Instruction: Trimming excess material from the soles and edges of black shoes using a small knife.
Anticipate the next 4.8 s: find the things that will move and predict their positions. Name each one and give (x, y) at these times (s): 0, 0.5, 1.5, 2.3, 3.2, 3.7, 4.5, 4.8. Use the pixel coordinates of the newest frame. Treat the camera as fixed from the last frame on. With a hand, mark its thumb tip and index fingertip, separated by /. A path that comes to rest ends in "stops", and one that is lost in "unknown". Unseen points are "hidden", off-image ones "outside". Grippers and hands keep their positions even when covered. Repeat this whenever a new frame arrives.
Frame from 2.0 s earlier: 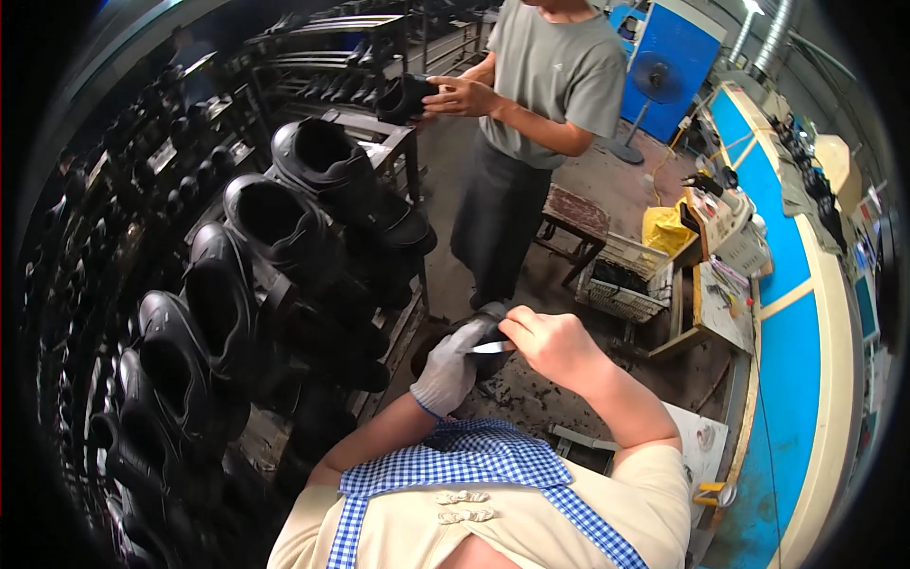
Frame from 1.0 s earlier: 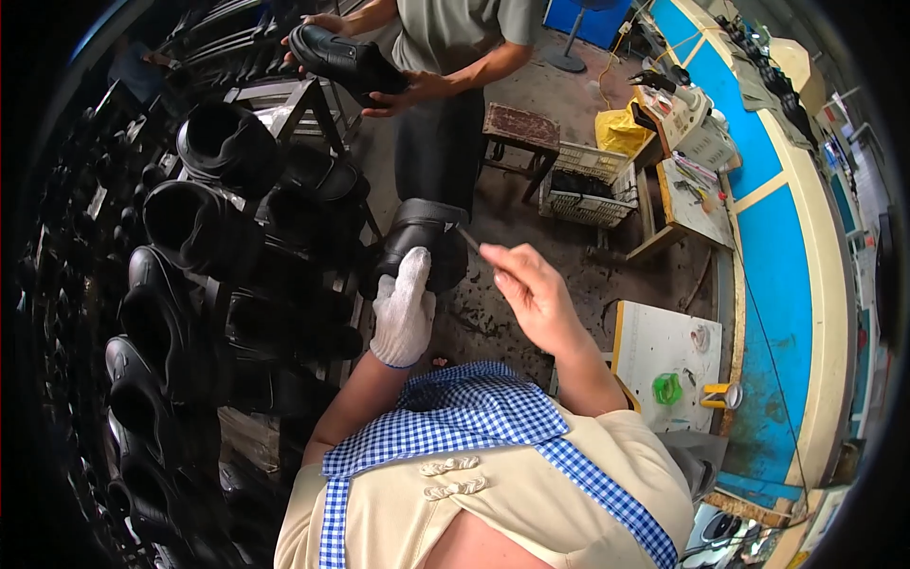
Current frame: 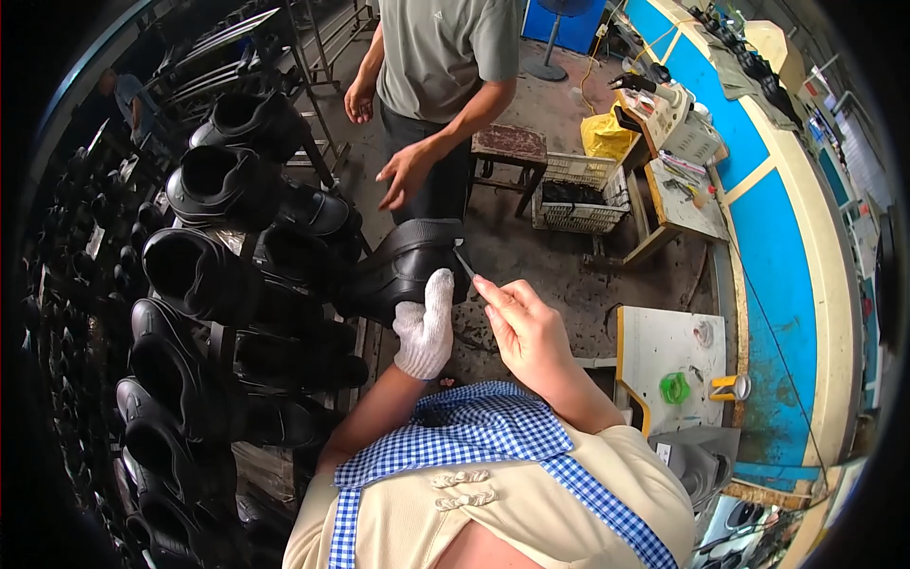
small trimming knife: (471, 273) (471, 272) (471, 272) hidden hidden (470, 283) (489, 303) (483, 315)
black slip-on shoe: (398, 270) (399, 269) (405, 275) (400, 278) (398, 285) (400, 288) (428, 288) (428, 296)
left hand: (440, 277)/(440, 259) (444, 278)/(440, 257) (454, 281)/(448, 262) (446, 282)/(445, 267) (444, 287)/(441, 270) (450, 292)/(443, 271) (459, 297)/(465, 288) (455, 289)/(466, 291)

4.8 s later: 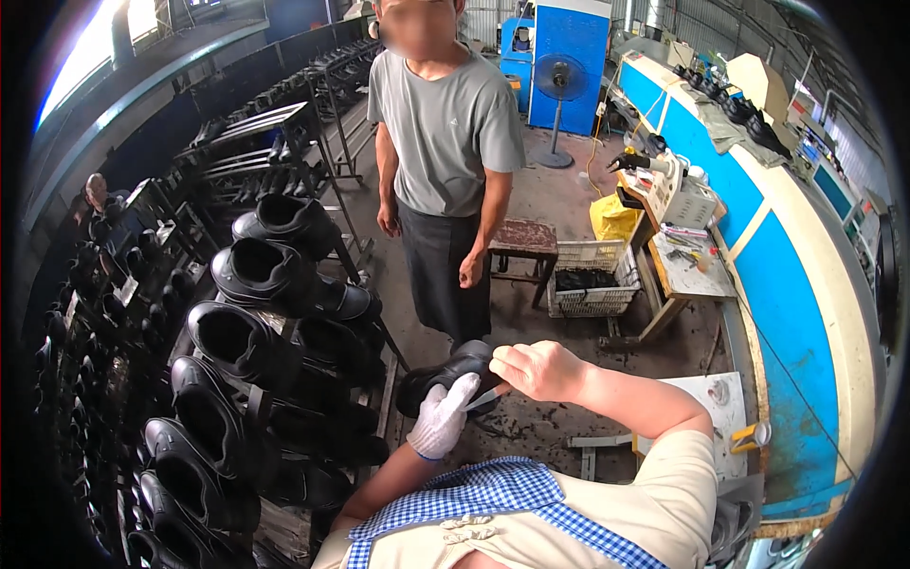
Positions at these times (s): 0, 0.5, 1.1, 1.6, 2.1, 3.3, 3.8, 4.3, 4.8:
small trimming knife: (492, 394) (481, 361) (490, 309) (481, 336) (475, 333) (475, 343) stops
black slip-on shoe: (444, 378) (437, 378) (441, 334) (435, 332) (422, 337) (418, 347) (416, 350) stops
left hand: (467, 371)/(477, 374) (463, 374)/(467, 380) (427, 335)/(435, 316) (462, 371)/(443, 331) (452, 350)/(450, 341) (456, 351)/(454, 343) (454, 355)/(449, 342) stops
right hand: (499, 383)/(497, 364) (482, 360)/(489, 352) (492, 329)/(487, 306) (504, 369)/(491, 344) (494, 368)/(481, 342) (493, 372)/(481, 347) stops

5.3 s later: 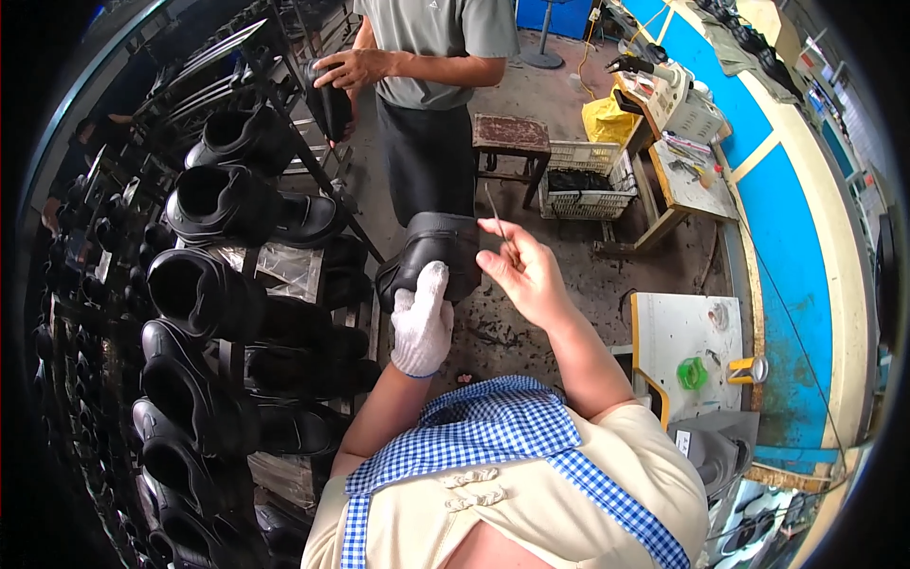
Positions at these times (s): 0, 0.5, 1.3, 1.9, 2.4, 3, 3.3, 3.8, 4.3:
small trimming knife: (499, 225) (504, 268) (453, 292) (460, 340) (521, 308) (574, 278) (571, 279) (584, 278) (460, 325)
black slip-on shoe: (427, 260) (435, 267) (418, 344) (414, 373) (419, 316) (468, 250) (470, 252) (462, 318) (383, 390)
left hand: (430, 267)/(439, 253) (502, 366)/(495, 342) (429, 318)/(404, 261) (456, 352)/(450, 291) (390, 284)/(384, 239) (356, 254)/(372, 238) (363, 264)/(378, 253) (359, 340)/(335, 286) (303, 434)/(292, 399)
right hand: (478, 258)/(480, 228) (516, 300)/(487, 287) (457, 286)/(437, 274) (485, 313)/(478, 303) (513, 305)/(515, 290) (572, 257)/(550, 252) (570, 249)/(548, 246) (565, 349)/(542, 273) (483, 353)/(437, 326)

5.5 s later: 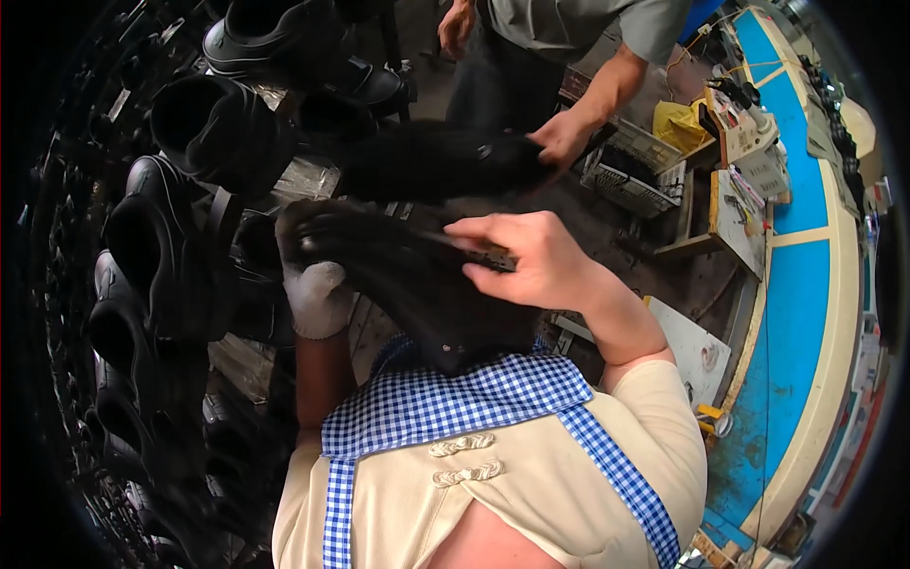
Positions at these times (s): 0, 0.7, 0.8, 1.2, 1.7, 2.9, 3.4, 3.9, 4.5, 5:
small trimming knife: (466, 249) (461, 298) (468, 286) (474, 299) (515, 240) (529, 235) (498, 221) (540, 231) (568, 240) (537, 254)
black slip-on shoe: (419, 282) (421, 275) (420, 276) (430, 270) (446, 272) (476, 172) (472, 147) (477, 190) (490, 195) (486, 184)
left hand: (332, 271)/(308, 203) (353, 254)/(341, 192) (350, 253)/(342, 191) (361, 246)/(351, 181) (364, 239)/(358, 169) (475, 207)/(475, 193) (481, 224)/(473, 200) (477, 221)/(475, 200) (484, 218)/(493, 200) (478, 220)/(488, 199)
right hand: (473, 267)/(459, 233) (492, 278)/(491, 275) (497, 273)/(497, 268) (497, 286)/(500, 279) (506, 274)/(487, 234) (517, 217)/(526, 203) (518, 215)/(527, 208) (527, 222)/(539, 216) (546, 232)/(565, 232) (519, 226)/(537, 215)

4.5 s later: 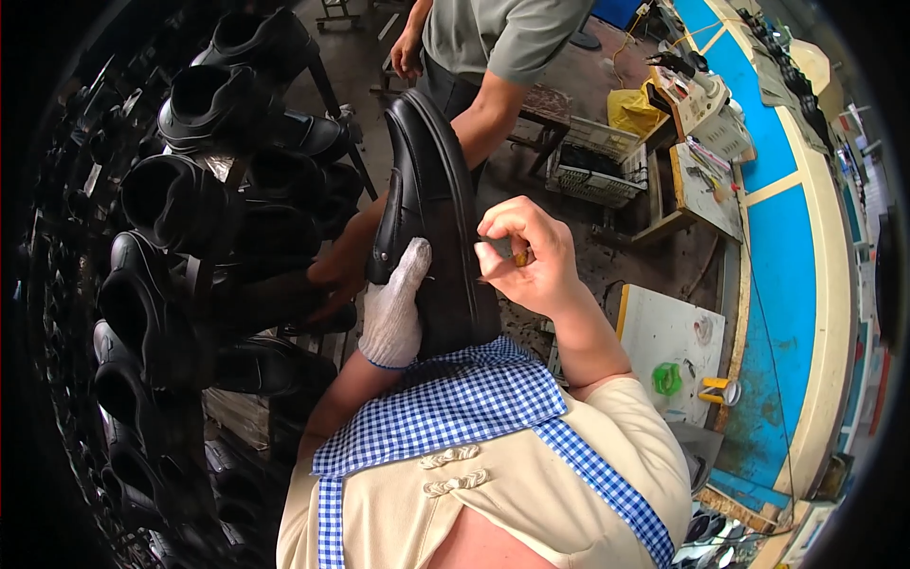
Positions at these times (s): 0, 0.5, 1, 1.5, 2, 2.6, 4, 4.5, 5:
small trimming knife: (503, 248) (475, 267) (474, 257) (368, 310) (309, 323) (361, 411) (384, 559) (398, 542) (376, 527)
black slip-on shoe: (431, 220) (424, 210) (392, 224) (318, 436) (284, 422) (278, 432) hidden hidden hidden
black slip-on shoe: hidden hidden hidden hidden (265, 492) (277, 485) (325, 529) (337, 513) (338, 499)
left hand: (421, 244)/(432, 224) (415, 246)/(426, 224) (401, 318)/(389, 280) (347, 485)/(320, 464) (258, 416)/(243, 416) (290, 490)/(271, 496) (324, 547)/(331, 511) (329, 527)/(342, 496) (353, 516)/(358, 491)
right hand: (482, 245)/(498, 241) (455, 244)/(466, 231) (447, 303)/(437, 259) (362, 352)/(345, 333) (300, 359)/(308, 341) (366, 437)/(355, 435) (355, 544)/(331, 549) (369, 519)/(359, 525) (389, 502)/(387, 512)

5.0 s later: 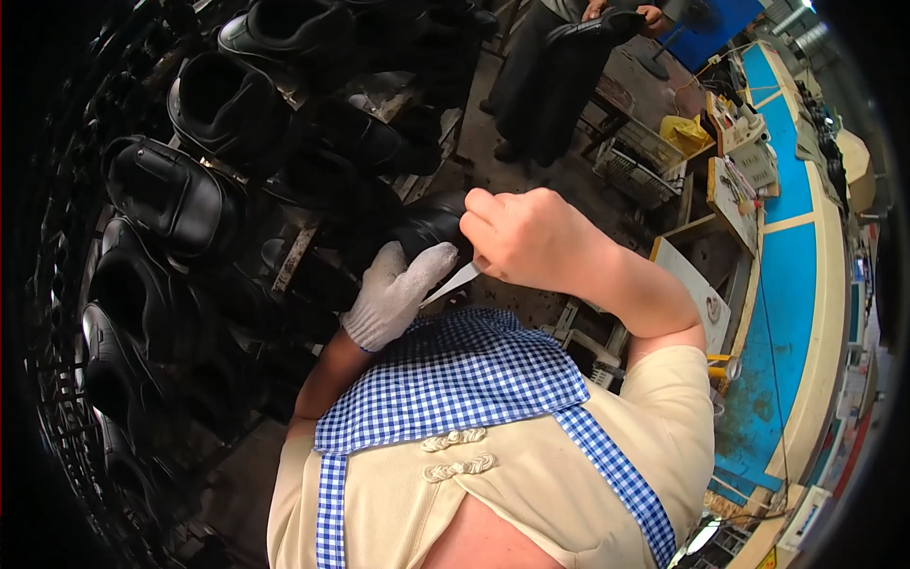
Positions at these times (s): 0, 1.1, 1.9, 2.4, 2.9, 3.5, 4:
small trimming knife: (461, 277) hidden (518, 259) (495, 270) (551, 219) (595, 209) (625, 203)
black slip-on shoe: (424, 239) (487, 206) (416, 266) (422, 278) (439, 272) (508, 196) (489, 177)
left hand: (444, 249)/(442, 247) (471, 264)/(459, 198) (460, 253)/(447, 180) (481, 273)/(470, 198) (484, 262)/(477, 189) (400, 115)/(431, 109) (352, 166)/(374, 144)
right hand: (497, 235)/(499, 234) (572, 263)/(503, 242) (500, 233)/(479, 214) (508, 239)/(512, 228) (532, 230)/(539, 227) (552, 283)/(596, 221) (578, 237)/(581, 190)

